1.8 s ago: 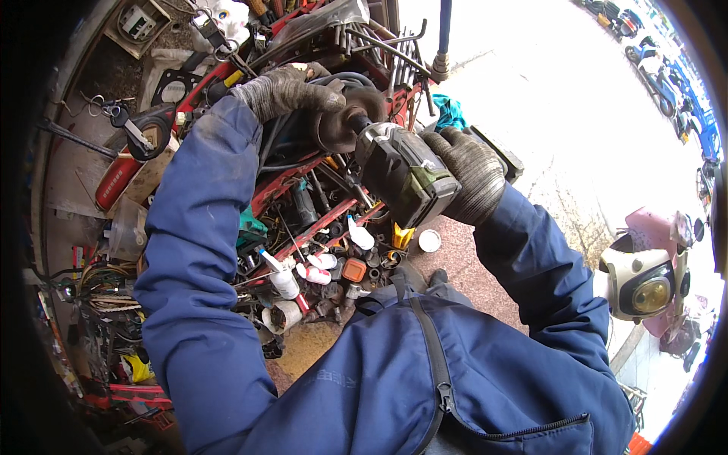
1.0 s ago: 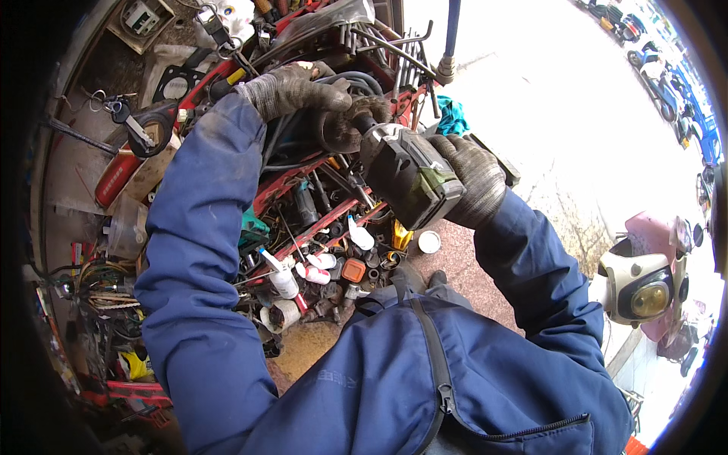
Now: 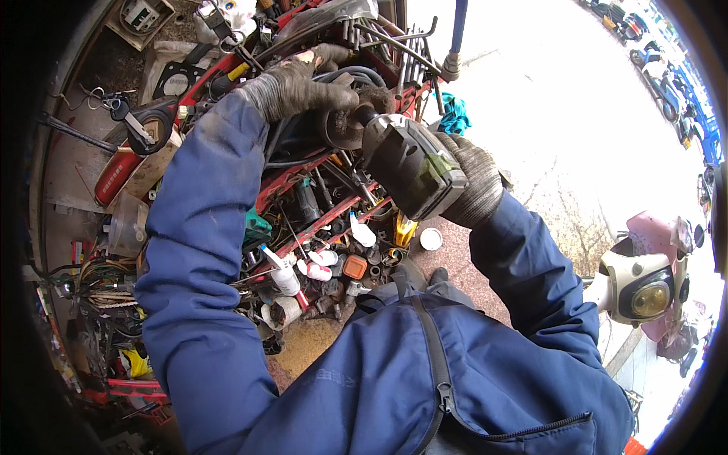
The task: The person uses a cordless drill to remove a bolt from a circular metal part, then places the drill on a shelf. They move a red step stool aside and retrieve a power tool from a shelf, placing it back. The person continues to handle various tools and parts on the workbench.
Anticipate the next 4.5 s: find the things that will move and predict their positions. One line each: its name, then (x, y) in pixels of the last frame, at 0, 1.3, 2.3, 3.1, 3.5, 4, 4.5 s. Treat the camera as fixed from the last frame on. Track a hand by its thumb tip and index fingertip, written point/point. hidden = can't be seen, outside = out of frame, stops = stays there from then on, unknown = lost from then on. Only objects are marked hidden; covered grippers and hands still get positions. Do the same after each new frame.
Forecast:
cordless impact wrench: (412, 166) (410, 167) (422, 161) (429, 158) (420, 167) (408, 172) (405, 172)
blue angle grinder with wire brush: (322, 121) (338, 127) (321, 119) (320, 120) (317, 123) (318, 126) (322, 117)
left hand: (355, 100)/(348, 62) (366, 112)/(376, 80) (349, 81)/(332, 61) (355, 81)/(340, 62) (358, 81)/(344, 62) (360, 81)/(348, 61) (359, 56)/(349, 61)
right hand: (418, 190)/(423, 137) (421, 187)/(424, 136) (410, 180)/(402, 146) (393, 188)/(390, 150) (377, 198)/(375, 190) (355, 202)/(354, 183) (367, 201)/(369, 164)

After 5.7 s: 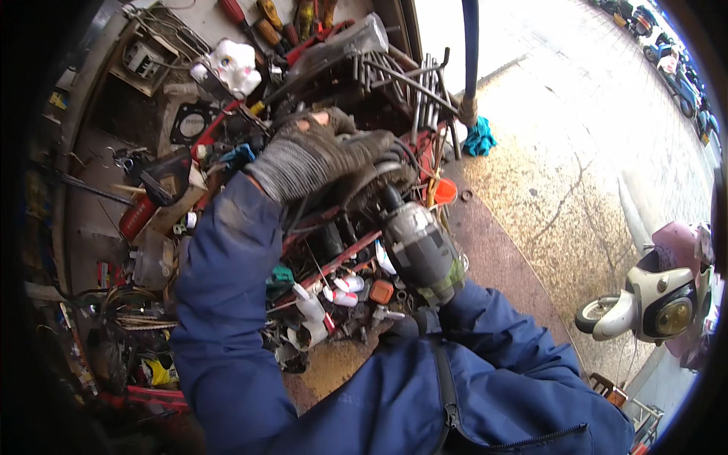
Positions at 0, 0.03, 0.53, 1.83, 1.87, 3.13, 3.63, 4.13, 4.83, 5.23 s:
cordless impact wrench: (421, 250) (420, 250) (420, 245) (413, 274) stops
left hand: (373, 137)/(347, 138) (378, 140)/(351, 139) (383, 137)/(353, 143) (355, 209)/(359, 133) (353, 220)/(357, 133) (354, 234)/(362, 146) (353, 235)/(357, 145) (353, 236)/(358, 148) (352, 233)/(357, 142) (353, 227)/(357, 134)
right hand: (390, 255)/(384, 222) (390, 255)/(384, 221) (384, 258)/(381, 219) (402, 284)/(403, 250) (402, 283)/(403, 251) (394, 287)/(396, 259) (397, 282)/(402, 254) (404, 280)/(405, 250) (398, 284)/(404, 252) (396, 286)/(400, 250)

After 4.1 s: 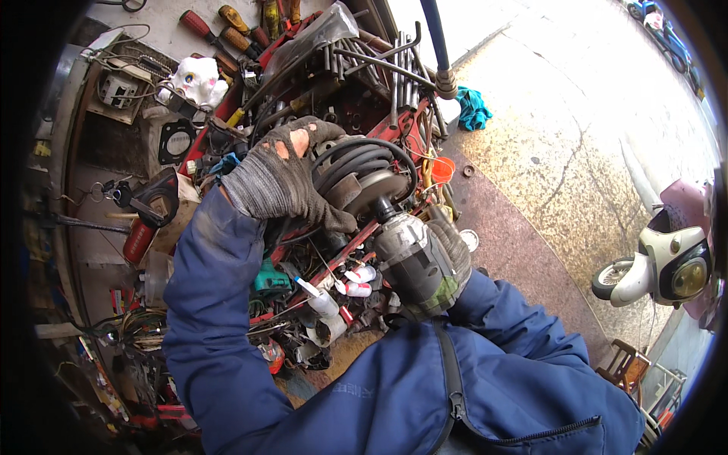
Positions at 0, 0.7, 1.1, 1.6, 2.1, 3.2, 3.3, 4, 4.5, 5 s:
cordless impact wrench: (414, 262) (412, 260) (414, 258) (425, 200) (438, 188) (519, 184) (517, 173) (498, 151) (469, 145) (445, 139)
blue angle grinder with wire brush: (347, 182) (346, 179) (346, 179) (325, 155) (317, 150) (325, 134) (323, 134) (316, 148) (324, 142) (340, 142)
left hand: (343, 230)/(339, 139) (343, 227)/(336, 133) (343, 220)/(335, 125) (323, 159)/(324, 107) (317, 137)/(316, 103) (340, 141)/(336, 94) (343, 147)/(334, 93) (334, 161)/(310, 109) (354, 162)/(328, 113) (358, 150)/(336, 118)
right hand: (407, 267)/(405, 235) (401, 272)/(403, 239) (400, 274)/(398, 237) (398, 239)/(388, 207) (415, 239)/(394, 211) (506, 246)/(471, 210) (506, 236)/(471, 201) (505, 214)/(466, 186) (463, 204)/(434, 178) (434, 197)/(413, 155)

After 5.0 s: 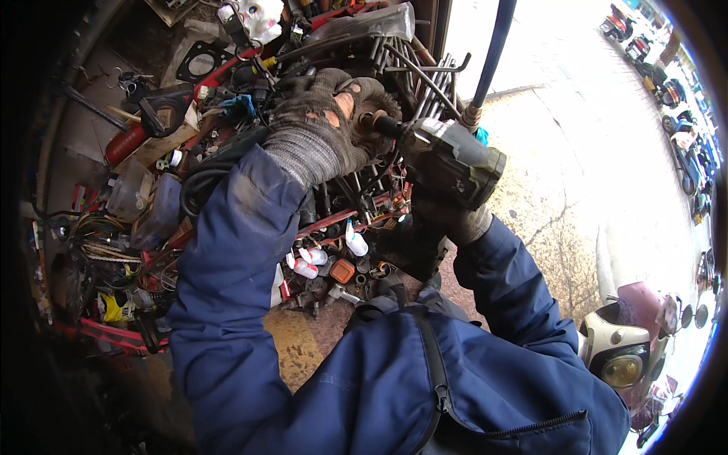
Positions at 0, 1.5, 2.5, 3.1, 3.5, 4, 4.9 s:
cordless impact wrench: (448, 163) (431, 132) (431, 124) (430, 122) (433, 121) (434, 120) (431, 129)
blue angle grinder with wire brush: (355, 127) (334, 129) (331, 137) (349, 140) stops
left hand: (368, 141)/(361, 104) (335, 61)/(352, 54) (375, 59)/(363, 51) (390, 94)/(376, 77) (375, 122)/(368, 76) (385, 94)/(369, 75) (382, 97)/(371, 82)
right hand: (417, 209)/(414, 165) (394, 138)/(370, 121) (405, 147)/(385, 125) (398, 137)/(381, 130) (397, 134)/(385, 127) (400, 133)/(384, 123) (440, 135)/(433, 117)

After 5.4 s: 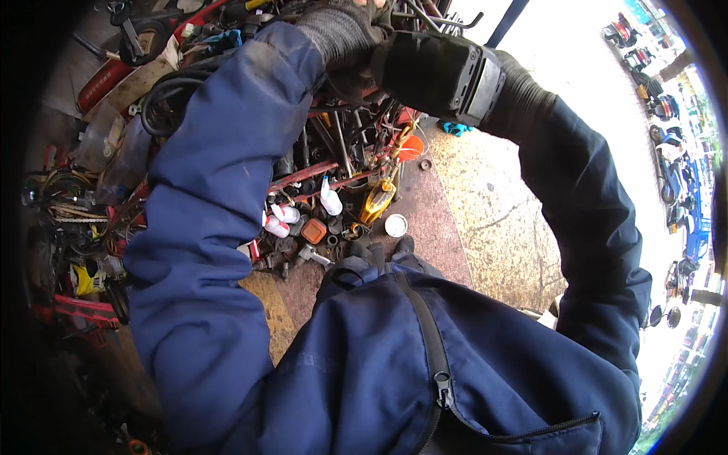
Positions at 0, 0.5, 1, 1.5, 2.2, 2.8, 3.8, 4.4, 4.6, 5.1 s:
cordless impact wrench: (438, 75) (459, 97) (497, 159) (496, 178) (478, 287) (482, 309) (406, 248) (252, 202) (253, 201) (282, 186)
blue angle grinder with wire brush: (347, 80) (330, 67) (330, 58) (300, 64) (320, 50) (313, 45) (109, 286) (131, 343) (138, 343) (136, 329)
left hand: (380, 39)/(373, 25) outside (335, 59)/(325, 27) (392, 169)/(384, 157) (256, 93)/(258, 38) (259, 82)/(253, 37) (96, 310)/(80, 317) (129, 364)/(120, 373) (131, 366)/(123, 374) (133, 359)/(126, 370)
right hand: (452, 55)/(436, 60) (437, 110)/(429, 81) (464, 153)/(451, 139) (462, 199)/(455, 161) (448, 262)/(447, 256) (455, 285)/(451, 284) (390, 263)/(380, 235) (241, 170)/(233, 164) (245, 178)/(238, 171) (267, 199)/(266, 181)

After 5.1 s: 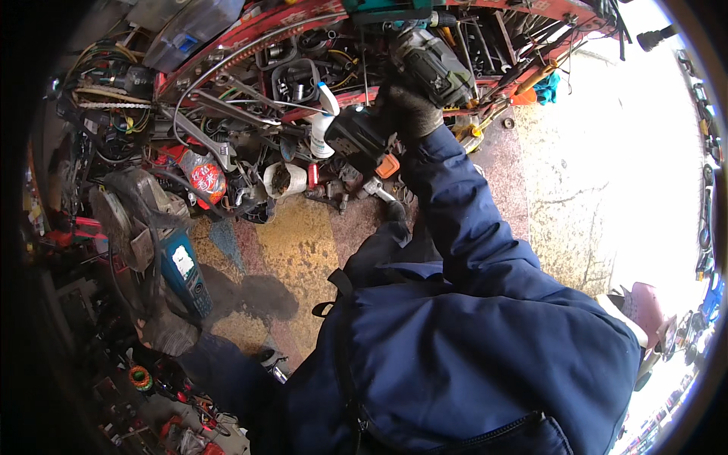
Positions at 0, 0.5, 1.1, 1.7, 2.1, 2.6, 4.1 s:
cordless impact wrench: (419, 80) (421, 54) (438, 46) (358, 56) (358, 56) (358, 56) hidden
blue angle grinder with wire brush: (162, 245) (188, 250) (204, 283) (218, 294) (224, 284) (252, 295) (184, 243)
left hand: (150, 284)/(138, 299) (169, 292)/(157, 307) (198, 311)/(187, 324) (206, 324)/(195, 334) (208, 320)/(197, 328) (240, 328)/(230, 334) (173, 310)/(172, 303)
right hand: (391, 93)/(388, 75) (412, 45)/(397, 43) (430, 46)/(431, 36) (420, 58)/(424, 53) (437, 62)/(436, 59) (443, 62)/(438, 57) (326, 109)/(300, 79)

